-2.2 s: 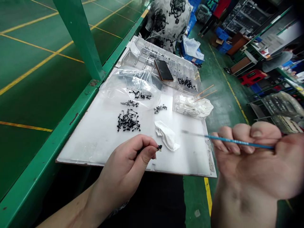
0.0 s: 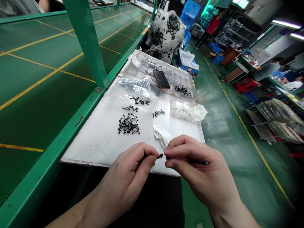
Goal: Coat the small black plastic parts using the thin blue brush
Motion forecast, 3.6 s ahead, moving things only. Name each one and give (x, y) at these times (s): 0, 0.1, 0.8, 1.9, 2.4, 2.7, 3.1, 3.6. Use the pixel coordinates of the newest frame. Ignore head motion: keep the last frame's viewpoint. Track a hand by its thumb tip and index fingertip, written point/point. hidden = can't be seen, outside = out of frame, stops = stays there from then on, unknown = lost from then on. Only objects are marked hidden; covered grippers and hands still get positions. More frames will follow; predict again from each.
thin blue brush: (203, 163) (208, 169) (194, 159) (194, 113) (189, 126) (185, 138) (178, 155) (201, 162)
small black plastic part: (160, 156) (165, 161) (164, 162) (186, 87) hidden hidden hidden hidden
small black plastic part: hidden hidden hidden hidden (153, 147) (154, 156) (152, 152) (164, 151)
left hand: (155, 154)/(159, 162) (159, 159)/(163, 167) (154, 161)/(160, 168) (135, 128)/(135, 132) (155, 142)/(157, 138) (155, 149)/(159, 147) (152, 145)/(157, 148) (161, 146)/(161, 149)
right hand: (166, 162)/(164, 159) (167, 167)/(166, 163) (161, 173)/(162, 166) (190, 87)/(188, 93) (155, 152)/(150, 154) (159, 158)/(156, 163) (159, 155)/(157, 162) (172, 154)/(169, 154)

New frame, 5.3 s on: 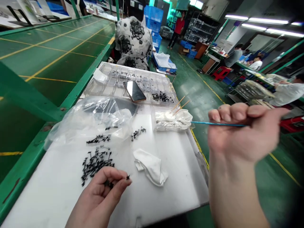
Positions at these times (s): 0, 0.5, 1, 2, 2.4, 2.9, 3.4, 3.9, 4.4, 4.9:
thin blue brush: (219, 124) outside outside (165, 146) (165, 145) (165, 144) (160, 227) outside outside hidden
small black plastic part: (128, 177) outside outside (101, 209) (98, 218) (102, 222) outside outside outside outside
left hand: (129, 175)/(123, 178) outside outside (90, 214)/(90, 224) (87, 225)/outside (92, 227)/outside outside outside unknown
right hand: (279, 98)/(241, 113) (294, 180)/outside unknown

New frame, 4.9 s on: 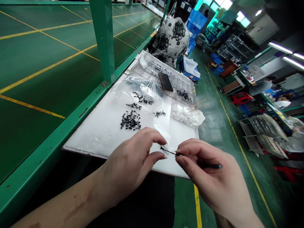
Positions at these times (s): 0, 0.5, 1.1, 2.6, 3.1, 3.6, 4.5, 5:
thin blue brush: (208, 166) (200, 166) (215, 165) (212, 156) hidden hidden (193, 165) (187, 152)
small black plastic part: (169, 151) (166, 151) (154, 147) (160, 157) (151, 147) (148, 141) (163, 161) (160, 147)
left hand: (162, 154)/(164, 150) (169, 145)/(165, 150) (155, 147)/(152, 154) (162, 156)/(158, 167) (154, 145)/(149, 155) (149, 139)/(146, 150) (157, 164)/(160, 174) (149, 144)/(148, 149)
right hand: (176, 158)/(177, 158) (170, 161)/(170, 160) (301, 169)/(243, 175) (253, 152)/(240, 156) (159, 116)/(161, 119) (161, 125)/(162, 126) (159, 167)/(157, 158) (166, 143)/(165, 145)

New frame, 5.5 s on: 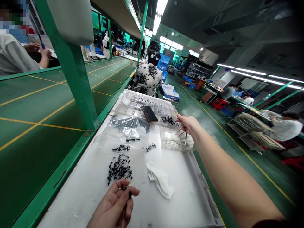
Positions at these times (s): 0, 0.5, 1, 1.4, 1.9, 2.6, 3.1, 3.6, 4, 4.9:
thin blue brush: (186, 138) outside outside outside outside outside outside hidden hidden outside
small black plastic part: hidden outside outside outside outside outside outside (147, 227) (133, 198) outside
left hand: (134, 185)/(128, 184) outside/(160, 205) (148, 225)/(149, 217) outside/(171, 222) outside outside outside (145, 227)/outside (132, 198)/(131, 208) outside
right hand: (175, 113)/(177, 119) outside outside outside outside (285, 217)/outside (281, 216)/outside (182, 152)/(181, 153) (148, 151)/(149, 153) outside

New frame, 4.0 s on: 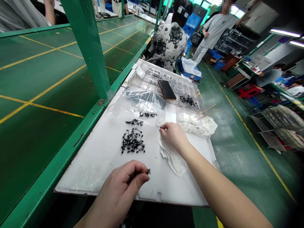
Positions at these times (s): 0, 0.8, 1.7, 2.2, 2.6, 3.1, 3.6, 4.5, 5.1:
thin blue brush: hidden outside outside outside outside outside outside (253, 184) (266, 224)
small black plastic part: (148, 171) outside outside outside outside outside outside (159, 207) (142, 168)
left hand: (148, 171)/(146, 179) outside outside outside outside outside outside (159, 212)/(158, 221) (142, 168)/(141, 180)
right hand: (163, 129)/(162, 131) outside outside outside outside outside unknown

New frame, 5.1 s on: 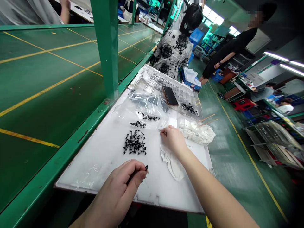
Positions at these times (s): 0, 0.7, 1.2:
thin blue brush: (261, 222) outside outside
small black plastic part: (146, 168) (193, 226) outside
left hand: (147, 168)/(145, 179) outside outside
right hand: (163, 132)/(162, 134) outside outside

